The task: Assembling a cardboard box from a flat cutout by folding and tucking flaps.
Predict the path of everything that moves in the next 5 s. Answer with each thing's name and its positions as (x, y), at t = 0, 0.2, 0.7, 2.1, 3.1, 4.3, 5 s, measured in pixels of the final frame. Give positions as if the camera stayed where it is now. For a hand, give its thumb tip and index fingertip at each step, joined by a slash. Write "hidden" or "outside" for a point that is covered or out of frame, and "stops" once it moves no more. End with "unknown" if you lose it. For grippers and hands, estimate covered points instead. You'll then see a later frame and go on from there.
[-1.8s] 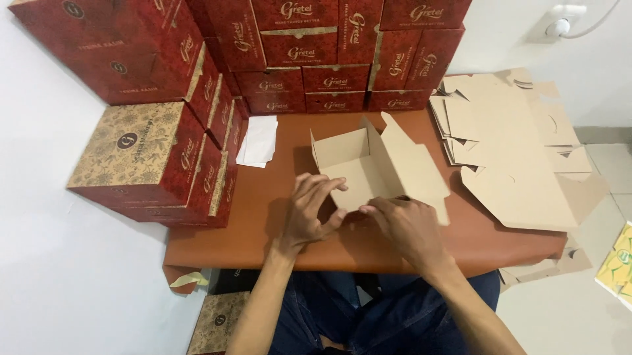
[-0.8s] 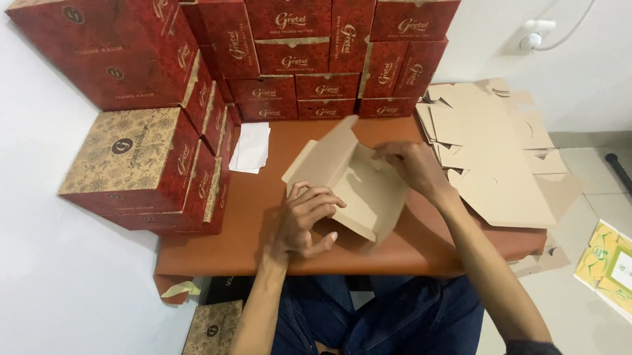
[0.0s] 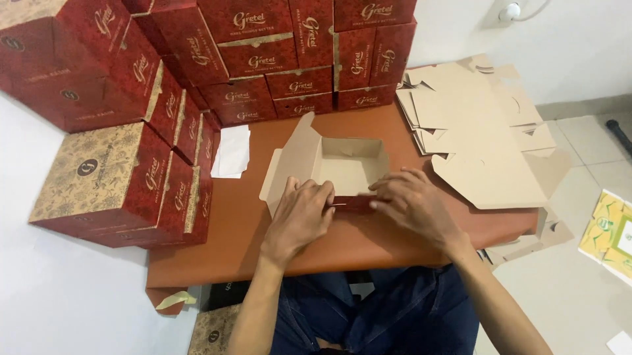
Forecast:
red cardboard box with patterned lid: (346, 173) (347, 171) (346, 171) (347, 171) (335, 179) (330, 173) (330, 173)
white paper liner: (231, 152) (231, 152) (231, 152) (231, 152) (231, 152) (232, 133) (322, 167)
left hand: (329, 210)/(328, 207) (330, 204)/(332, 192) (332, 206)/(335, 188) (336, 198)/(334, 194) (321, 202)/(327, 207) (232, 155)/(228, 148) (312, 180)/(309, 173)
right hand: (372, 206)/(380, 201) (376, 193)/(387, 190) (364, 196)/(366, 186) (360, 199)/(364, 191) (373, 159)/(372, 155) (373, 156)/(369, 154) (343, 151)/(337, 148)

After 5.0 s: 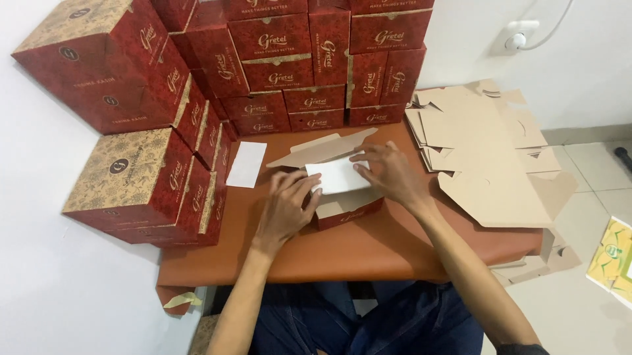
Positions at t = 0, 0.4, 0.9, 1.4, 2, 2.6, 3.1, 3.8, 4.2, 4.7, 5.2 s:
white paper liner: (337, 177) (335, 196) (335, 196) (335, 196) (335, 196) (335, 196) (335, 196) hidden hidden hidden hidden
left hand: (323, 191)/(320, 184) (281, 168)/(264, 160) (284, 159)/(288, 149) (283, 154)/(282, 140) (292, 172)/(291, 139) (294, 180)/(294, 144) (303, 202)/(305, 172) (313, 207)/(318, 188) (313, 211)/(319, 191) (320, 217)/(320, 193) (311, 230)/(315, 200)
right hand: (354, 165)/(348, 162) (368, 147)/(368, 122) (386, 122)/(395, 109) (385, 145)/(385, 138) (377, 167)/(378, 149) (373, 173)/(376, 151) (369, 192)/(367, 164) (363, 202)/(355, 187) (364, 204)/(355, 193) (360, 212)/(351, 197) (365, 213)/(351, 199)

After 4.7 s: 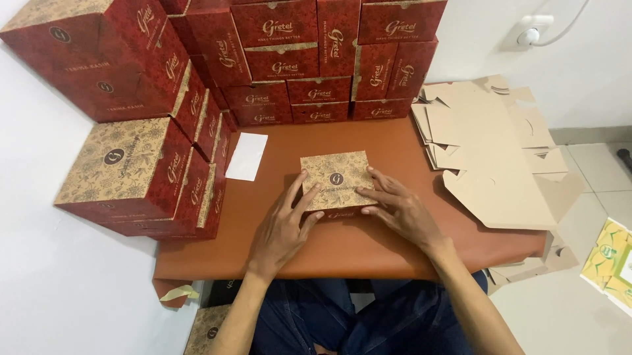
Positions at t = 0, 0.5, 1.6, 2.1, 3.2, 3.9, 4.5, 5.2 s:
red cardboard box with patterned lid: (337, 184) (334, 185) (92, 137) (85, 137) stops
flat cardboard box cutout: (489, 153) (489, 153) (489, 153) (489, 153) (506, 167) (450, 253) (346, 168) (345, 179)
left hand: (322, 213)/(321, 188) (312, 227)/(317, 196) (190, 200)/(121, 178) (271, 206)/(260, 179) (427, 216)/(416, 195) (403, 227)/(404, 205) (302, 155)/(296, 147) (298, 211)/(284, 187)
right hand: (362, 209)/(354, 193) (368, 210)/(354, 195) (157, 169)/(150, 138) (315, 143)/(312, 128) (608, 188)/(610, 193) (508, 315)/(515, 287) (386, 207)/(399, 178) (402, 199)/(412, 187)

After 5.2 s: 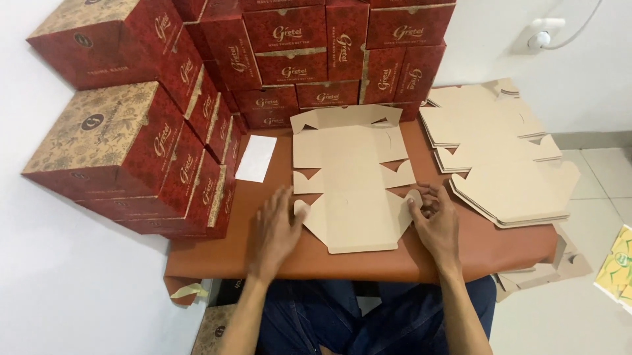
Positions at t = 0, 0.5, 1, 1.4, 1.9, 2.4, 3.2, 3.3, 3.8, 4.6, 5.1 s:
left hand: (305, 211)/(291, 187) (322, 218)/(299, 191) (319, 216)/(297, 192) (334, 230)/(316, 199) (361, 241)/(349, 211) (336, 225)/(332, 192) (348, 252)/(348, 230) (347, 246)/(347, 232) (348, 243)/(345, 232) (346, 250)/(345, 235) (348, 248)/(347, 233)
right hand: (409, 200)/(419, 188) (396, 201)/(410, 179) (378, 214)/(372, 213) (380, 212)/(372, 211) (376, 216)/(373, 211) (386, 213)/(390, 190) (373, 259)/(374, 218) (373, 251)/(374, 219) (371, 241)/(373, 219) (390, 218)/(407, 186) (370, 210)/(369, 168)

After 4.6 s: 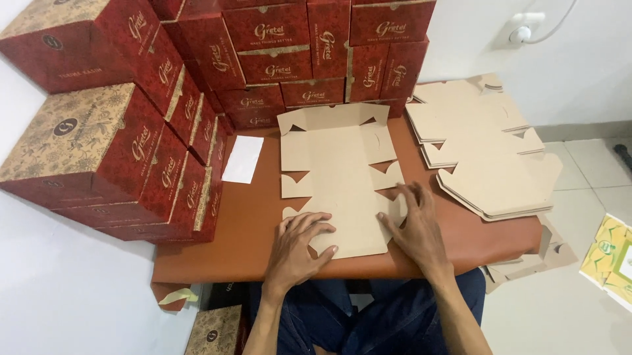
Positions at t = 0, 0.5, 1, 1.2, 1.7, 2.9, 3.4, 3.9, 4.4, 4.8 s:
flat cardboard box cutout: (341, 180) (339, 180) (340, 180) (339, 180) (341, 180) (340, 181) (340, 183) (343, 196) (345, 207) (350, 230)
left hand: (335, 250)/(335, 235) (337, 248)/(336, 233) (315, 216)/(308, 199) (306, 200)/(286, 179) (347, 209)/(332, 187) (310, 209)/(288, 186) (326, 260)/(308, 209) (318, 296)/(309, 218) (301, 275)/(313, 235) (298, 264)/(313, 261)
right hand: (379, 216)/(395, 184) (359, 209)/(357, 167) (356, 205)/(353, 188) (355, 204)/(352, 188) (354, 204)/(351, 187) (376, 212)/(380, 184) (381, 263)/(382, 211) (391, 277)/(387, 226) (394, 272)/(383, 253) (426, 262)/(416, 263)

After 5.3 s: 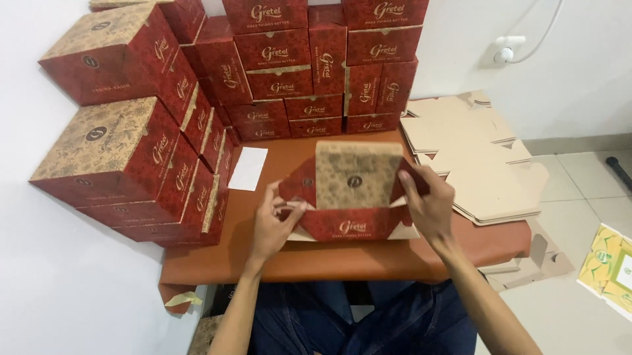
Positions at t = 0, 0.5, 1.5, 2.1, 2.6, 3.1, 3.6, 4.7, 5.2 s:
flat cardboard box cutout: (354, 199) (343, 193) (341, 195) (343, 192) (341, 199) (341, 207) stops
left hand: (308, 209)/(291, 182) (306, 202)/(297, 174) (320, 207)/(300, 176) (310, 194)/(300, 165) (291, 215)/(318, 205) (305, 240)/(321, 218) (315, 226)/(319, 214) (344, 245)/(346, 223) (335, 246)/(330, 232)
right hand: (403, 173)/(404, 167) (369, 169)/(373, 154) (351, 204)/(356, 170) (374, 173)/(380, 142) (381, 213)/(367, 210) (364, 227)/(357, 221) (366, 220)/(359, 218) (357, 186)/(328, 179) (377, 177)/(346, 176)

